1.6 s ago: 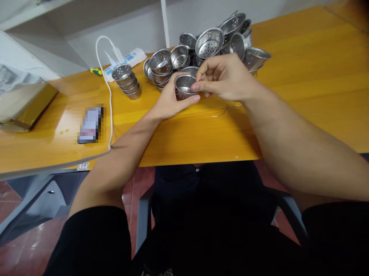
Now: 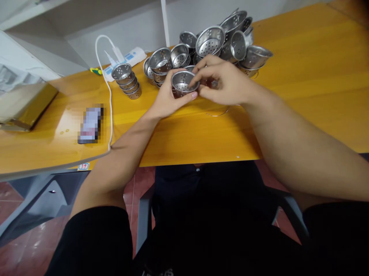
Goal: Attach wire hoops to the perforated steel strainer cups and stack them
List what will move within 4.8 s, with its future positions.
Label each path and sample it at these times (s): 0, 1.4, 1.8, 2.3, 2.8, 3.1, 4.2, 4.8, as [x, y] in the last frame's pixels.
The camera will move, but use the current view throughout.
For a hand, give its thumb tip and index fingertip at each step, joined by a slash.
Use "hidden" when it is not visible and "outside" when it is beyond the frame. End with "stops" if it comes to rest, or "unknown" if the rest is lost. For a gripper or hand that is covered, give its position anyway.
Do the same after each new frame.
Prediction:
perforated steel strainer cup: [184, 83] [215, 74] stops
thin wire hoop: [220, 114] [220, 114] [220, 114] [220, 114] [220, 114] [218, 115] [202, 110] [196, 108]
left hand: [191, 99]/[187, 70] [152, 63]/[145, 47] [126, 63]/[102, 59] [129, 66]/[123, 68] [128, 71]/[123, 68] [129, 73]/[120, 67] [134, 72]/[122, 67] [130, 75]/[121, 65]
right hand: [191, 97]/[189, 92] [216, 66]/[233, 65] [208, 75]/[225, 74] [198, 79]/[221, 78] [210, 95]/[217, 93] [217, 115]/[219, 114] [203, 119]/[207, 113] [203, 114]/[203, 109]

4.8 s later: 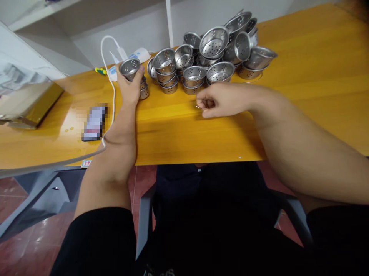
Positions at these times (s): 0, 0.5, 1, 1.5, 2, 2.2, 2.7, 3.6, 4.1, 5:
perforated steel strainer cup: [130, 69] [127, 67] [159, 57] [176, 74] [190, 85] [191, 86] [191, 86] [187, 83] [188, 84] [185, 82]
thin wire hoop: [199, 107] [194, 101] [203, 84] [210, 79] [204, 82] [200, 81] [200, 82] [195, 79] [195, 84] [190, 85]
left hand: [134, 74]/[125, 65] [134, 72]/[120, 61] [171, 74]/[150, 40] [189, 87]/[174, 61] [201, 100]/[190, 75] [201, 103]/[191, 75] [202, 103]/[193, 74] [194, 93]/[191, 76] [199, 97]/[191, 75] [192, 97]/[185, 74]
right hand: [206, 114]/[206, 109] [196, 109]/[197, 102] [188, 85]/[201, 74] [187, 76]/[210, 65] [185, 85]/[200, 79] [185, 85]/[197, 80] [177, 91]/[181, 76] [194, 78]/[194, 79] [187, 93]/[198, 83] [191, 100]/[187, 91]

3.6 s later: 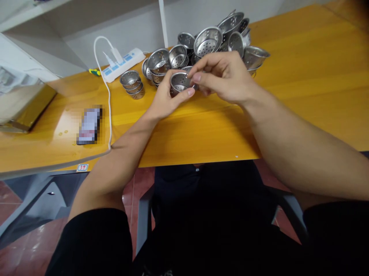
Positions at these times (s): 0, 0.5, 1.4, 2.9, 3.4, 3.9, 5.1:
perforated steel strainer cup: [181, 84] [183, 85] [179, 83] [190, 64] stops
thin wire hoop: hidden hidden hidden hidden [254, 99] [247, 99] [196, 82]
left hand: [189, 94]/[186, 77] [195, 97]/[186, 76] [187, 97]/[180, 74] [184, 87]/[178, 76] [189, 90]/[177, 95] [108, 58]/[100, 49] [143, 76]/[125, 77]
right hand: [187, 79]/[188, 80] [182, 93]/[193, 83] [186, 100]/[182, 91] [212, 59]/[207, 56] [259, 100]/[259, 95] [253, 100]/[254, 102] [196, 85]/[195, 85]

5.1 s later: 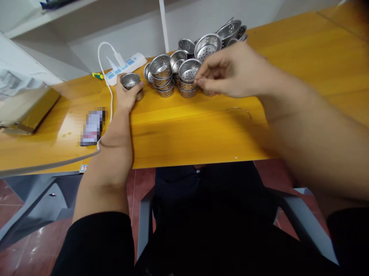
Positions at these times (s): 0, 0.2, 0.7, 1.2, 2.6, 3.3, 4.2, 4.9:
perforated steel strainer cup: [130, 81] [132, 81] [132, 81] [124, 71] [182, 89] [177, 87] [178, 87] [176, 84]
thin wire hoop: [197, 86] [181, 96] [175, 110] [183, 101] [190, 83] [185, 82] [184, 87] [181, 87]
left hand: [145, 80]/[128, 80] [146, 79]/[130, 79] [142, 82]/[129, 77] [154, 84]/[143, 72] [193, 109]/[182, 78] [187, 99]/[183, 80] [188, 103]/[182, 77] [186, 99]/[179, 74]
right hand: [197, 88]/[196, 88] [183, 99]/[182, 99] [171, 116]/[176, 113] [172, 100]/[177, 99] [179, 83]/[188, 87] [178, 84]/[185, 82] [178, 90]/[187, 84] [184, 97]/[181, 95]

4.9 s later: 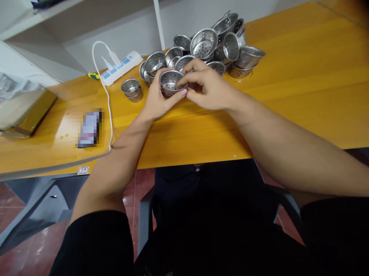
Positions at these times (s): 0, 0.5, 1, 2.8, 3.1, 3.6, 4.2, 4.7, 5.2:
perforated steel strainer cup: [172, 83] [185, 46] [186, 63] [184, 60] stops
perforated steel strainer cup: [131, 87] [131, 87] [131, 87] [125, 81] [118, 77] [125, 62] [179, 74] [176, 81] hidden
thin wire hoop: hidden hidden hidden [246, 89] [247, 89] [245, 75] [196, 41] [187, 69] [187, 63]
left hand: [183, 97]/[175, 72] [179, 90]/[173, 66] [179, 90]/[175, 85] [133, 78]/[122, 81] [129, 75]/[116, 77] [141, 70]/[109, 48] [192, 88]/[172, 61] [193, 96]/[176, 68] unknown
right hand: [180, 96]/[178, 93] [185, 65]/[190, 62] [184, 74]/[190, 61] [234, 80]/[245, 84] [249, 96]/[257, 94] [239, 82]/[241, 78] [182, 44]/[201, 46] [177, 79]/[189, 77] [177, 67]/[192, 66]

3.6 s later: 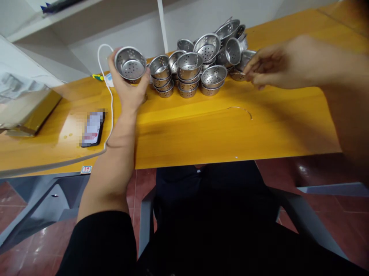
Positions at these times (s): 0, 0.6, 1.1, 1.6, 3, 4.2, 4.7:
perforated steel strainer cup: [130, 64] [181, 76] [178, 82] hidden [179, 86] stops
thin wire hoop: [247, 78] [200, 45] [190, 71] [190, 66] [188, 82] [185, 88] [185, 85]
left hand: [146, 72]/[115, 51] [195, 90]/[176, 64] [195, 98]/[179, 71] unknown
right hand: [240, 85]/[242, 81] [186, 48]/[204, 50] [181, 81]/[192, 79] [181, 70]/[195, 69] [182, 81]/[186, 83] [179, 96]/[188, 88] [189, 91]/[185, 91]

